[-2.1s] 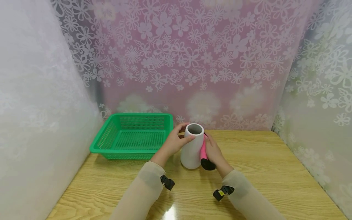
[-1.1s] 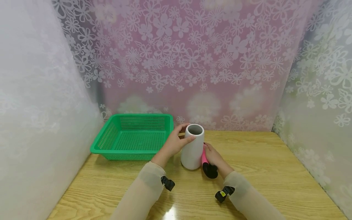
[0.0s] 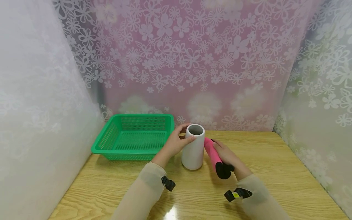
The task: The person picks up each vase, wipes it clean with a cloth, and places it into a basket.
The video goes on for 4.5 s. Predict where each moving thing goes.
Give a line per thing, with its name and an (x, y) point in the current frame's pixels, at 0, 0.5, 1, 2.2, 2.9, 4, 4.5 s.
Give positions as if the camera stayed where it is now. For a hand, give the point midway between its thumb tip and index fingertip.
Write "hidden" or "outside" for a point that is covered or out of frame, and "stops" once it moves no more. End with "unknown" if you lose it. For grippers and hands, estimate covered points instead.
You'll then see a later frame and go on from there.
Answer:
pink cloth with black trim: (216, 159) (218, 149) (216, 141) (205, 136) (206, 141) (207, 159) (207, 162)
right hand: (215, 140) (219, 129) (218, 121) (211, 122) (211, 125) (209, 139) (209, 143)

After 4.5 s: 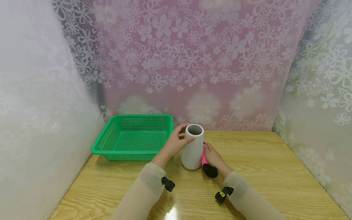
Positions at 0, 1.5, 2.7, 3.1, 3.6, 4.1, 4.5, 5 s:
pink cloth with black trim: (207, 162) (213, 162) (214, 141) (212, 135) (207, 133) (203, 135) (204, 136) (204, 140)
right hand: (208, 142) (211, 144) (216, 122) (216, 117) (213, 116) (209, 120) (210, 122) (210, 124)

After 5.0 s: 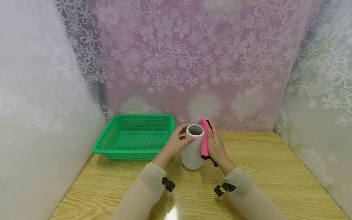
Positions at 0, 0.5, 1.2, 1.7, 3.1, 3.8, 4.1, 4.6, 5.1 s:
pink cloth with black trim: (205, 140) (205, 146) (206, 158) (208, 162) (214, 164) (219, 161) (220, 156) (220, 145) (216, 136)
right hand: (211, 124) (210, 129) (210, 138) (209, 142) (211, 148) (215, 144) (216, 138) (218, 126) (218, 118)

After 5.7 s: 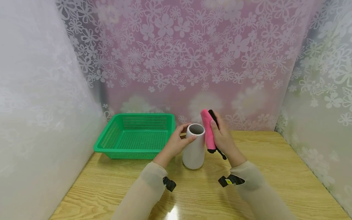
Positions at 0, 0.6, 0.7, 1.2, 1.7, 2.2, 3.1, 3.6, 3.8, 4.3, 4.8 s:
pink cloth with black trim: (210, 131) (206, 134) (206, 135) (207, 139) (207, 148) (208, 157) (210, 163) (212, 163) (213, 164) (217, 162) (221, 156)
right hand: (214, 115) (211, 120) (211, 120) (211, 123) (209, 129) (209, 135) (209, 143) (210, 145) (211, 146) (215, 145) (220, 137)

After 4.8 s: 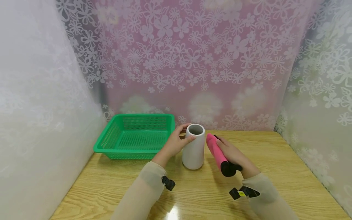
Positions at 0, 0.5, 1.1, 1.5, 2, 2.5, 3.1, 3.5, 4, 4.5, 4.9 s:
pink cloth with black trim: (221, 156) (221, 151) (222, 147) (222, 147) (222, 147) (221, 145) (219, 142) (216, 138) (208, 134) (204, 134) (204, 134)
right hand: (219, 137) (221, 132) (223, 129) (224, 128) (224, 128) (223, 127) (222, 123) (220, 121) (214, 120) (208, 122) (210, 120)

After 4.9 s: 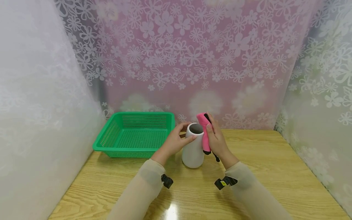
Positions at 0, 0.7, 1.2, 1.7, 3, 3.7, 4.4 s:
pink cloth with black trim: (205, 133) (207, 139) (208, 151) (209, 158) (213, 163) (220, 160) (221, 148)
right hand: (211, 119) (210, 123) (209, 130) (208, 135) (209, 144) (215, 144) (219, 131)

